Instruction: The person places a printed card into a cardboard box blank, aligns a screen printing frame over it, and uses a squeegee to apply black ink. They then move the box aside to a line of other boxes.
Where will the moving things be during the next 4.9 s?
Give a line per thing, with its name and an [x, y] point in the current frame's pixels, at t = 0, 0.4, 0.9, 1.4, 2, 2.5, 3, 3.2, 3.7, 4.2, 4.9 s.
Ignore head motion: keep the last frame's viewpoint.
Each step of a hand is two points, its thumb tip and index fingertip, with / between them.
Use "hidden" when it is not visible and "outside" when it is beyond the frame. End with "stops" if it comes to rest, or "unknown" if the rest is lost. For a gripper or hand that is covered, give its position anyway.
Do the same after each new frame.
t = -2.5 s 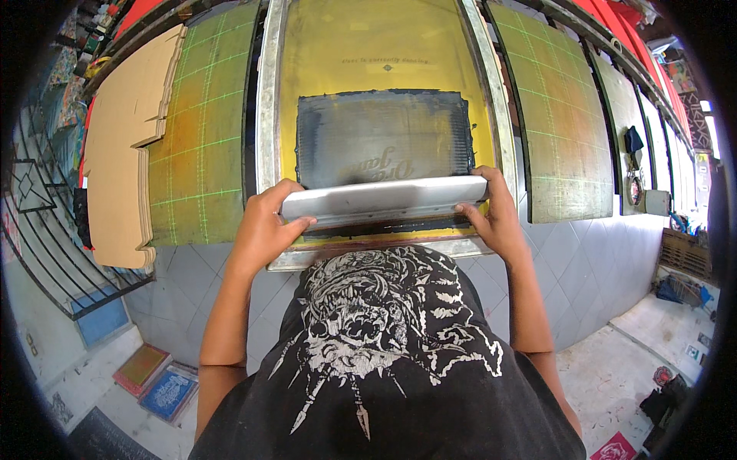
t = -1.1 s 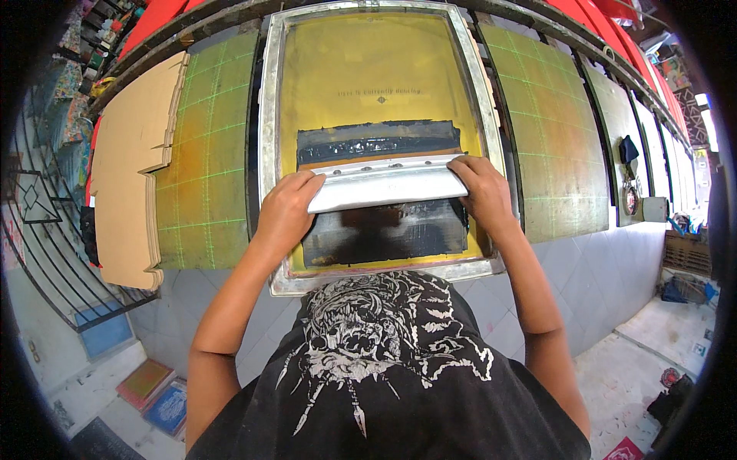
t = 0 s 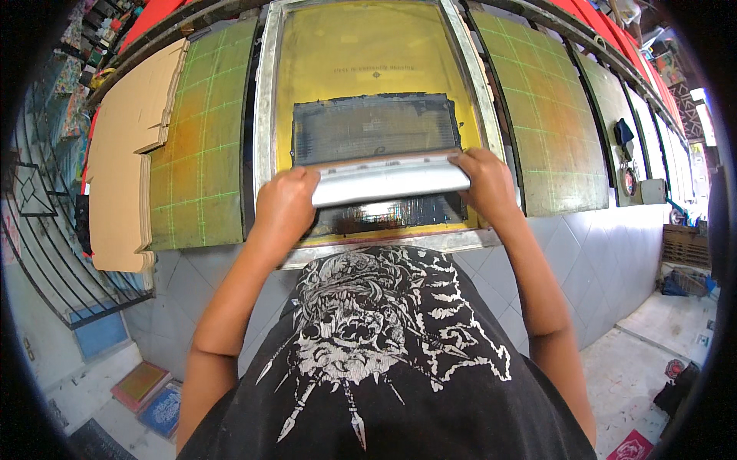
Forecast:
metal-handled squeegee: [388, 178] [392, 239] [390, 227] [387, 240] [581, 201] stops
screen printing frame with yellow mesh: [375, 103] [375, 103] [375, 103] [375, 103] [373, 100] [478, 108] [557, 98] [555, 97] [553, 88] [553, 96] [553, 96]
printed cardboard box blank: hidden hidden hidden hidden hidden [288, 110] [288, 110] [288, 110] [288, 110] [288, 110] [375, 115]
left hand: [301, 200]/[314, 178] [309, 253]/[319, 235] [318, 261]/[323, 232] [330, 277]/[324, 240] [261, 209]/[266, 214] [339, 225]/[345, 230] [471, 165]/[463, 168] [474, 163]/[466, 164] [501, 165]/[486, 171] [359, 268]/[354, 267] [300, 227]/[301, 224]
right hand: [465, 183]/[456, 162] [467, 240]/[462, 223] [464, 241]/[460, 218] [452, 260]/[454, 229] [511, 192]/[498, 203] [578, 221]/[562, 224] [607, 190]/[596, 196] [609, 188]/[601, 188] [606, 179]/[600, 180] [627, 212]/[624, 205] [479, 217]/[471, 215]

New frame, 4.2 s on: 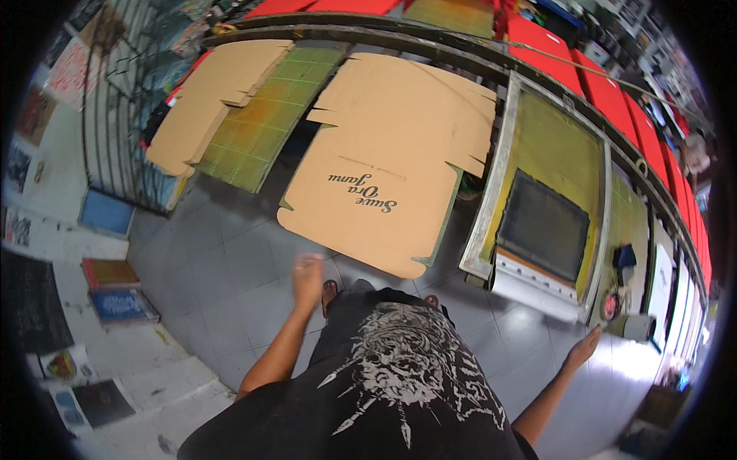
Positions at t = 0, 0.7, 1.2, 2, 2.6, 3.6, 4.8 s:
left hand: [322, 257]/[320, 257] [299, 211]/[302, 210] [290, 202]/[295, 197] [278, 186]/[285, 181] [278, 187]/[285, 180] [294, 208]/[295, 208] [448, 302]/[461, 282]
right hand: [595, 328]/[596, 322] [433, 266]/[429, 263] [439, 261]/[435, 257] [448, 254]/[442, 252] [445, 254]/[442, 249] [430, 271]/[426, 269] [526, 310]/[534, 287]

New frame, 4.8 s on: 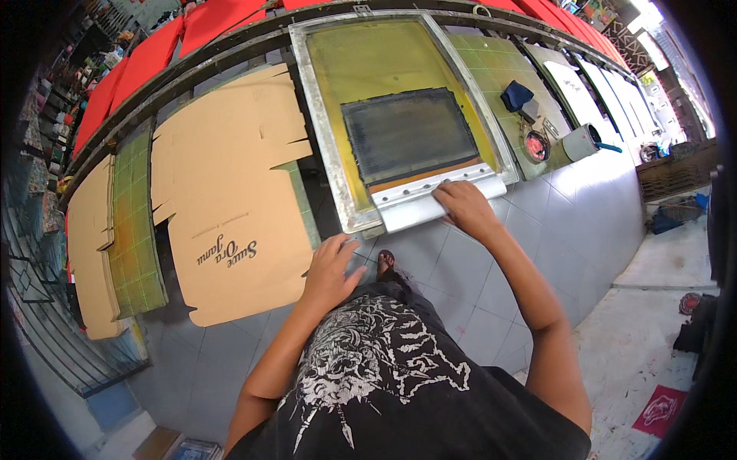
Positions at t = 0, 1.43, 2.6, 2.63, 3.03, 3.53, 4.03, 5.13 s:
metal-handled squeegee: [438, 198] [408, 74] [433, 205] [425, 214] [186, 368] stops
printed cardboard box blank: [233, 191] [233, 191] [233, 191] [233, 191] [230, 189] [220, 223] [290, 336] [556, 400]
left hand: [360, 272]/[356, 247] [380, 247]/[374, 224] [262, 274]/[243, 268] [238, 280]/[218, 277] [189, 264]/[192, 265] [183, 306]/[180, 295] [256, 419]/[247, 410] [459, 392]/[477, 378]
right hand: [447, 219]/[437, 195] [398, 93]/[394, 76] [435, 218]/[437, 179] [433, 220]/[438, 179] [333, 272]/[331, 267] [315, 318]/[318, 304] [400, 418]/[407, 397] outside/[480, 455]

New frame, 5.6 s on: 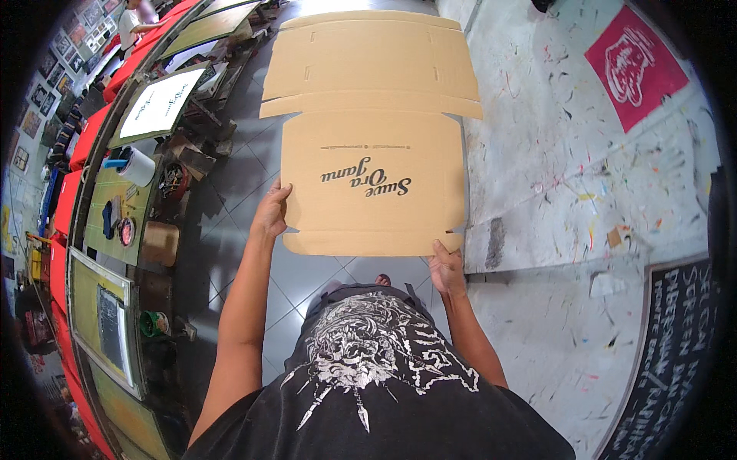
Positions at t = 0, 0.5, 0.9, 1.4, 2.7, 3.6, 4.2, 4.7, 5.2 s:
printed cardboard box blank: [372, 120] [357, 61] [372, 57] [370, 72] [303, 63] [308, 63] [309, 65] [311, 63] [313, 60]
left hand: [294, 180]/[298, 165] [293, 145]/[294, 136] [301, 100]/[305, 96] [314, 110]/[315, 108] [298, 83]/[294, 83] [321, 75]/[301, 72] [325, 75]/[302, 73] unknown
right hand: [439, 237]/[443, 219] [441, 160]/[441, 146] [444, 115]/[446, 109] [453, 104]/[451, 102] [458, 182]/[462, 187] [424, 114]/[426, 116] [416, 106]/[418, 108] [408, 96]/[410, 100] [411, 100]/[414, 104]

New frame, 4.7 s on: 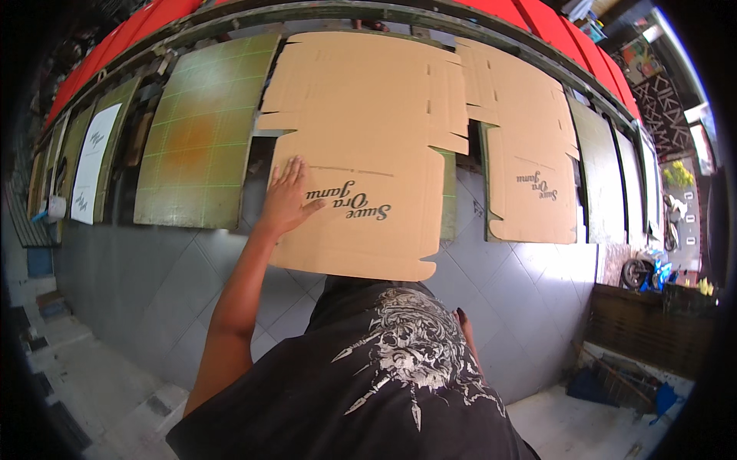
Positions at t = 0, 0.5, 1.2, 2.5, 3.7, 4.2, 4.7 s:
right hand: [453, 311]/[457, 309] [450, 318]/[454, 317] [451, 318]/[444, 328] [491, 318]/[487, 323] [454, 259]/[448, 260] [452, 263]/[445, 268] [448, 267]/[441, 273]

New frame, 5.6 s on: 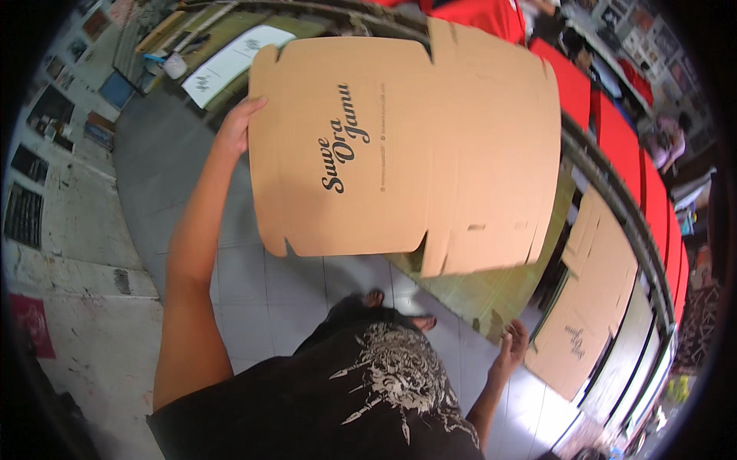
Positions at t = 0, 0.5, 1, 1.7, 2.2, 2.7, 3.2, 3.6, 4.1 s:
printed cardboard box blank: [415, 149] [472, 81] [544, 90] [601, 159] [594, 166] [588, 166] [586, 168] [583, 167] [579, 170]
left hand: [267, 99]/[283, 94] outside unknown
right hand: [508, 335]/[516, 324] [547, 274]/[547, 255] [484, 279]/[489, 274] [483, 282]/[488, 270] [477, 282]/[475, 276] [473, 278]/[473, 275] [470, 279]/[470, 275] [468, 280]/[467, 276] [465, 285]/[464, 280]

